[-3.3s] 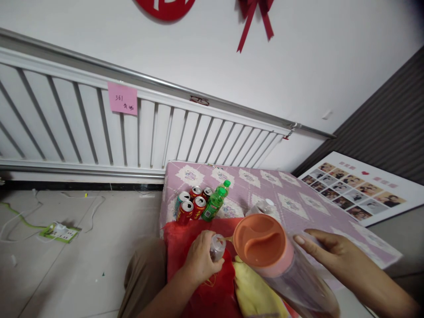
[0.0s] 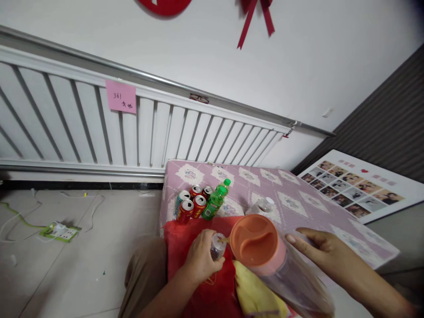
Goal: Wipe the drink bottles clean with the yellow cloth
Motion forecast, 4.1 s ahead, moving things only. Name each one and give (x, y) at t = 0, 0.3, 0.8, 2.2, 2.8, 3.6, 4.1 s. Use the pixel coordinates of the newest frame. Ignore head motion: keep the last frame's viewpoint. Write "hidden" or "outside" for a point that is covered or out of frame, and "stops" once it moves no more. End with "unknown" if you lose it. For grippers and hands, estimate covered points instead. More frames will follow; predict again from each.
clear pitcher with orange lid: (277, 264) (275, 265) (269, 265) hidden (251, 224) stops

